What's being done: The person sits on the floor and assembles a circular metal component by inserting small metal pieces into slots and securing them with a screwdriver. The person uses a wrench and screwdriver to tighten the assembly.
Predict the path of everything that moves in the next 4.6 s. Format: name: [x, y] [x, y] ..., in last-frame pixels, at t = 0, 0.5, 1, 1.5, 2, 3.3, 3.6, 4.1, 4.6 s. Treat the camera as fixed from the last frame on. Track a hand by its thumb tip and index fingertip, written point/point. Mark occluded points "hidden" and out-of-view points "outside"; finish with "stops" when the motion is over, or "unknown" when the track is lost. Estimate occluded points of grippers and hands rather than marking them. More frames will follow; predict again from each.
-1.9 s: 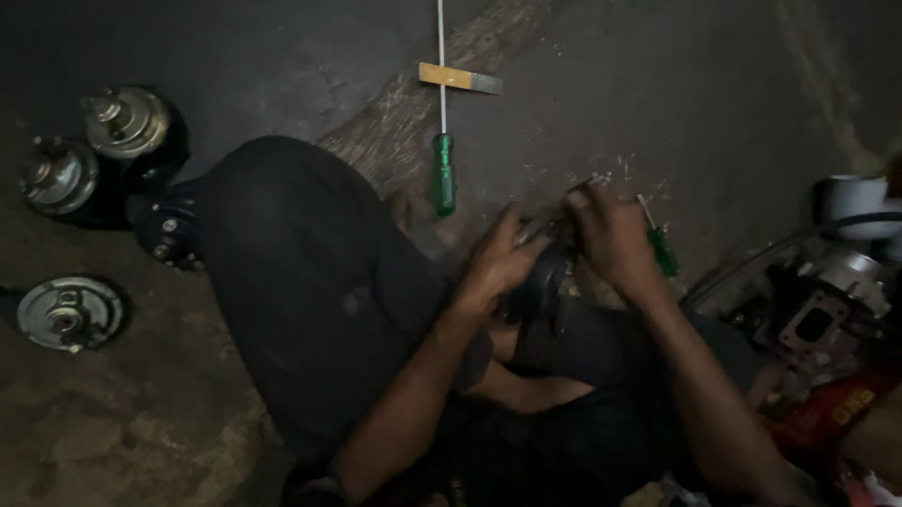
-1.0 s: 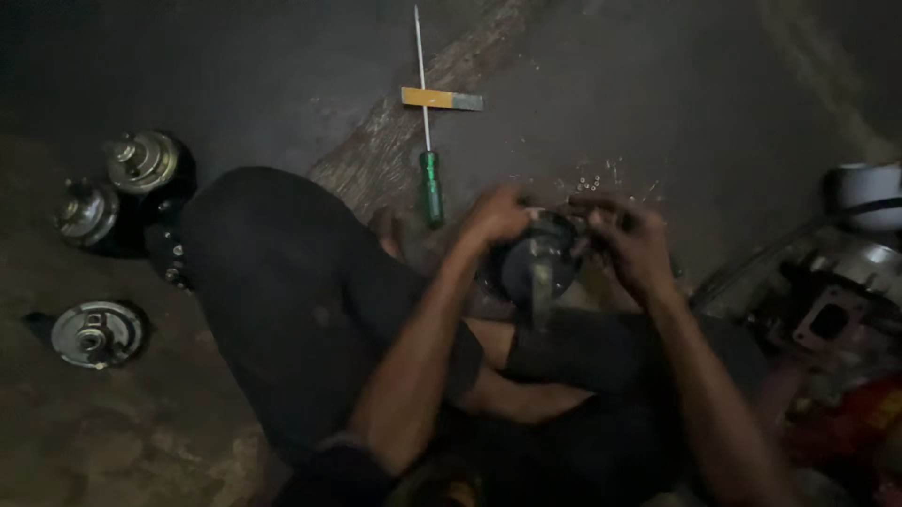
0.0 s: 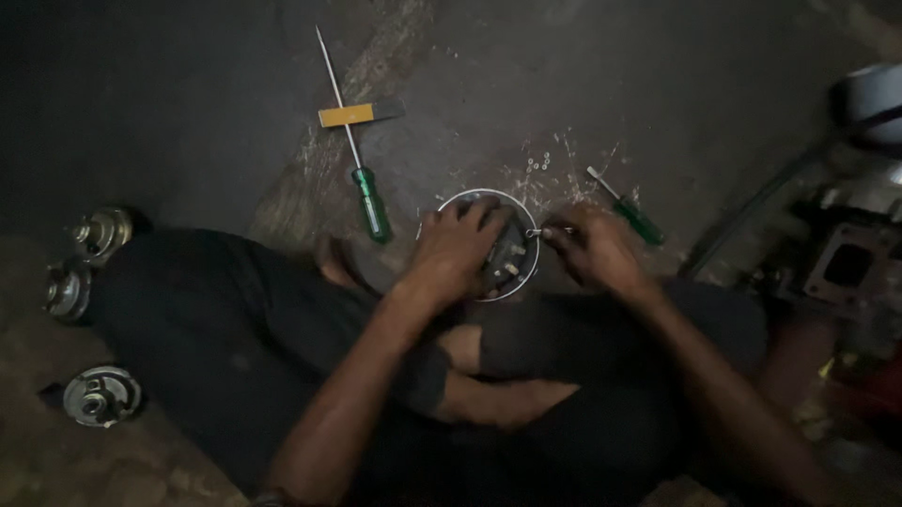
small silver wrench: [555, 231] [551, 249] [543, 253] [550, 263] [545, 253] [549, 273] [550, 265] [540, 257] [539, 268]
left hand: [485, 279]/[505, 206] [492, 284]/[490, 201] [487, 282]/[490, 202] [488, 276]/[488, 205] [485, 273]/[493, 203] [492, 287]/[491, 208] [487, 282]/[488, 206] [497, 296]/[492, 208] [484, 288]/[492, 207]
right hand: [550, 235]/[549, 227] [549, 256]/[550, 232] [544, 258]/[545, 245] [566, 267]/[561, 253] [542, 233]/[543, 245] [548, 270]/[547, 273] [567, 274]/[575, 261] [544, 262]/[555, 248] [543, 274]/[530, 231]

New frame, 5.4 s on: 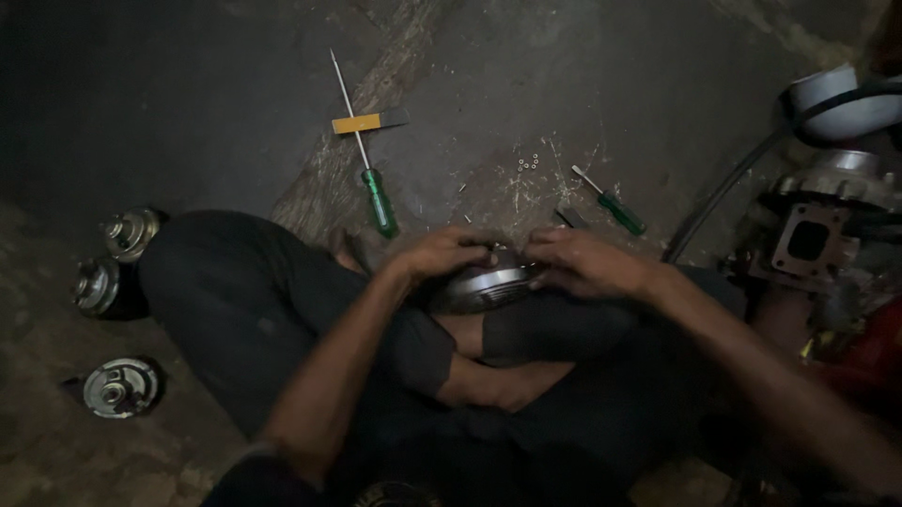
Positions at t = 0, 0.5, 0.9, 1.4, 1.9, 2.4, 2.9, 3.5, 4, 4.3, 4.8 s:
round metal horn with chrome grille: [483, 279] [494, 271] [494, 267] [474, 236] [462, 227] [464, 228] [461, 226] [461, 228] [455, 232] [390, 218] [383, 216]
small silver wrench: hidden hidden hidden [481, 163] [427, 163] [435, 158] [431, 159] [434, 157] [422, 165] [358, 116] [350, 126]
left hand: [491, 257]/[505, 235] [514, 275]/[518, 228] [513, 257]/[520, 224] [448, 206]/[459, 193] [425, 220]/[428, 204] [429, 217]/[431, 199] [428, 217]/[432, 196] [429, 215]/[434, 196] [418, 221]/[424, 199] [333, 211]/[345, 184] [326, 205]/[338, 189]
right hand: [536, 286]/[519, 264] [540, 255]/[526, 227] [539, 247]/[532, 195] [552, 261]/[552, 243] [553, 280]/[552, 273] [511, 189]/[511, 171] [497, 201]/[497, 187] [511, 203]/[498, 188] [529, 186]/[534, 152] [494, 216]/[491, 203] [485, 223]/[469, 211]

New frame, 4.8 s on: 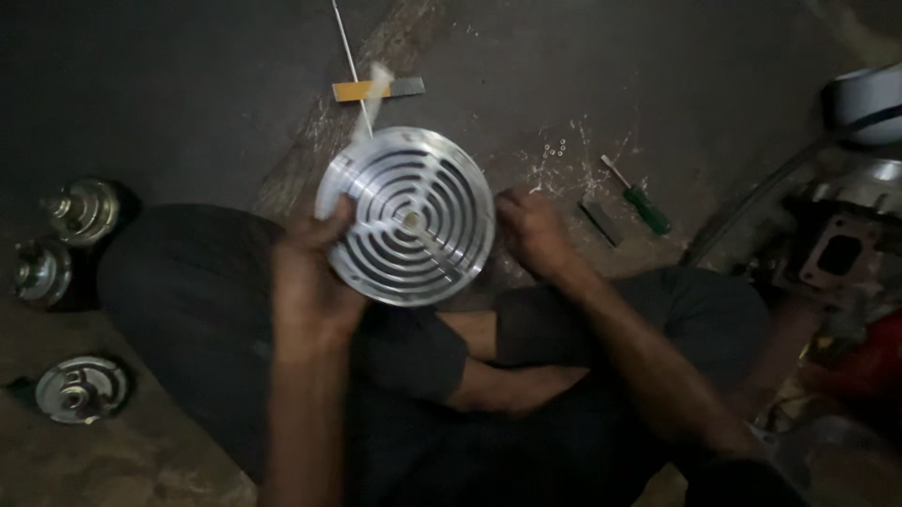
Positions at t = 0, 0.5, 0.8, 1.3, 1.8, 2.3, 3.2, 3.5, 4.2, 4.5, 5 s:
round metal horn with chrome grille: [407, 217] [480, 256] [483, 257] [481, 254] [483, 251] [482, 245] [481, 242] [481, 246] [492, 253] [493, 263] [491, 266]
small silver wrench: [372, 104] [471, 171] [476, 175] [475, 176] [469, 173] [456, 175] [454, 175] [460, 173] [485, 178] [506, 187] [515, 206]
long green-handled screwdriver: [362, 107] [362, 107] [362, 107] [362, 107] [362, 107] [362, 107] [362, 107] [362, 107] [390, 90] [626, 248] [655, 308]
left hand: [341, 203]/[353, 180] [448, 230]/[455, 213] [458, 231]/[462, 212] [456, 227]/[460, 207] [453, 224]/[453, 205] [448, 224]/[448, 205] [448, 223]/[448, 203] [451, 222]/[448, 206] [482, 232]/[474, 212] [485, 235]/[474, 209] [477, 234]/[476, 210]
right hand: [506, 215]/[490, 202] [513, 202]/[510, 193] [511, 209]/[507, 200] [505, 205]/[506, 185] [492, 179]/[480, 165] [512, 254]/[511, 241] [452, 294]/[445, 281] [473, 199]/[462, 182] [438, 118]/[439, 84] [699, 282]/[724, 258] [728, 357]/[744, 347]

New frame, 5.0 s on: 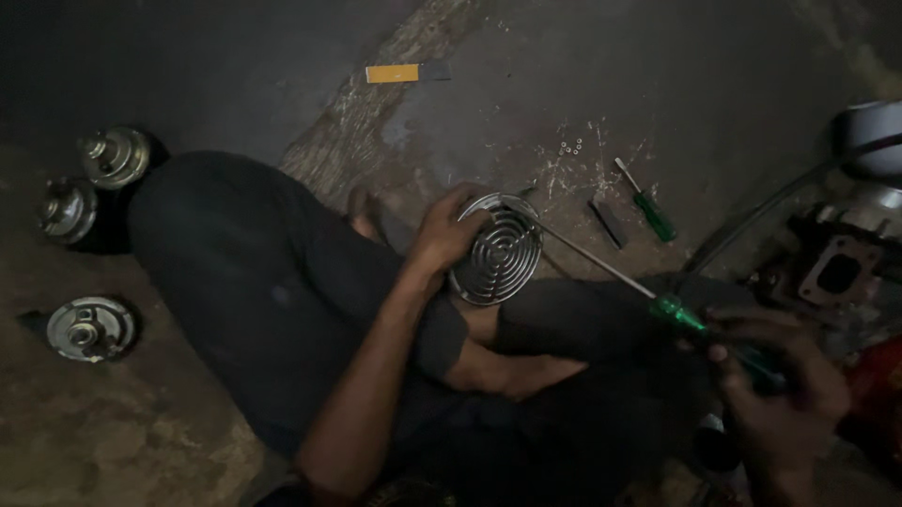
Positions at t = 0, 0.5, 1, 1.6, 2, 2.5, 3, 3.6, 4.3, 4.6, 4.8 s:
long green-handled screwdriver: [651, 296] [643, 290] [667, 254] [670, 242] [665, 235] [660, 239] [657, 230] [656, 241] [651, 234] [652, 226] [775, 124]
left hand: [486, 216]/[487, 194] [489, 219]/[487, 197] [493, 219]/[485, 191] [507, 222]/[485, 193] [508, 223]/[475, 189] [509, 223]/[476, 187] [506, 223]/[477, 188] [513, 223]/[482, 188] [515, 222]/[485, 188] [508, 223]/[482, 192] [505, 222]/[485, 193]
right hand: [716, 346]/[733, 338] [727, 383]/[723, 349] [739, 336]/[724, 307] [688, 313]/[677, 282] [673, 303]/[667, 271] [663, 294]/[659, 261] [706, 280]/[707, 246] [699, 270]/[706, 234] [670, 287]/[682, 249] [671, 291]/[685, 251] [749, 247]/[771, 208]

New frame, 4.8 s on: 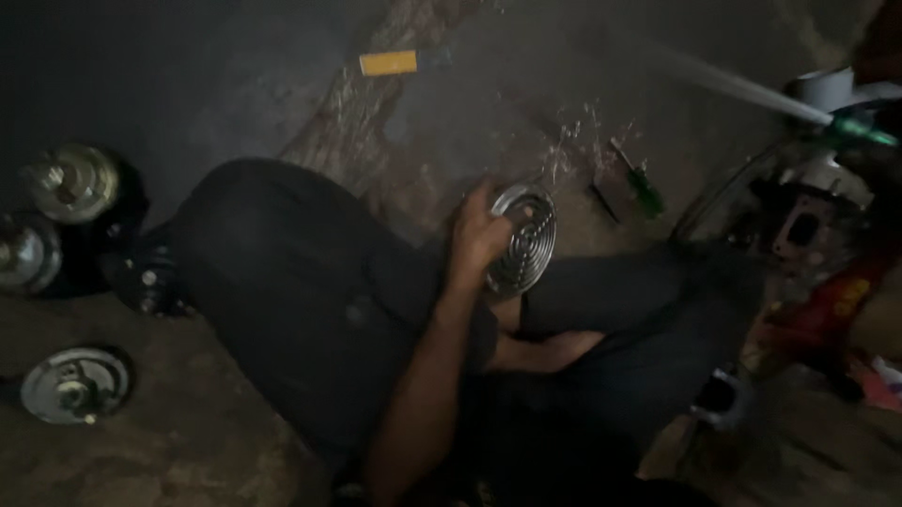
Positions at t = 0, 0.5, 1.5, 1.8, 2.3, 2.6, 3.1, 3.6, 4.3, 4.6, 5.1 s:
long green-handled screwdriver: [803, 111] [690, 100] stops
short green-handled screwdriver: [637, 180] [636, 169] [589, 208] [585, 203] [582, 200] [579, 202] [577, 203] [578, 189] [579, 198] [572, 197] [567, 208]
right hand: [770, 221]/[785, 185] [654, 192]/[671, 153] [611, 231]/[603, 213] [600, 227]/[600, 217] [608, 193]/[605, 228] [626, 256]/[610, 197] [606, 244]/[620, 245] [598, 223]/[588, 204] [593, 227]/[593, 204] [589, 229]/[600, 225] [600, 234]/[604, 225]

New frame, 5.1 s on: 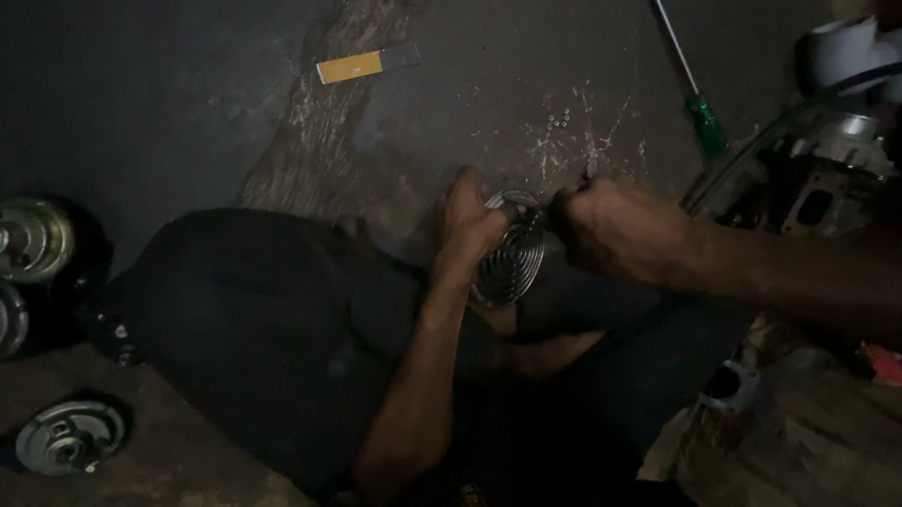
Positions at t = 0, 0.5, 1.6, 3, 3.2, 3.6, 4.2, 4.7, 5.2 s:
round metal horn with chrome grille: [507, 249] [507, 249] [540, 268] [566, 297] stops
short green-handled screwdriver: [558, 208] [555, 208] [571, 194] [690, 249] [697, 251] [705, 257] [719, 267] [731, 275] [741, 283]
left hand: [517, 205]/[484, 186] [519, 202]/[489, 183] [554, 281]/[528, 233] [616, 314]/[591, 254] [620, 315]/[592, 255] [619, 317]/[589, 256] [611, 323]/[587, 259] [606, 326]/[587, 261] [601, 317]/[588, 261]
right hand: [595, 234]/[598, 223] [593, 230]/[583, 219] [564, 223]/[560, 208] [651, 263]/[653, 273] [655, 266]/[655, 274] [663, 268]/[661, 275] [669, 271]/[663, 283] [675, 279]/[670, 289] [674, 285]/[673, 294]

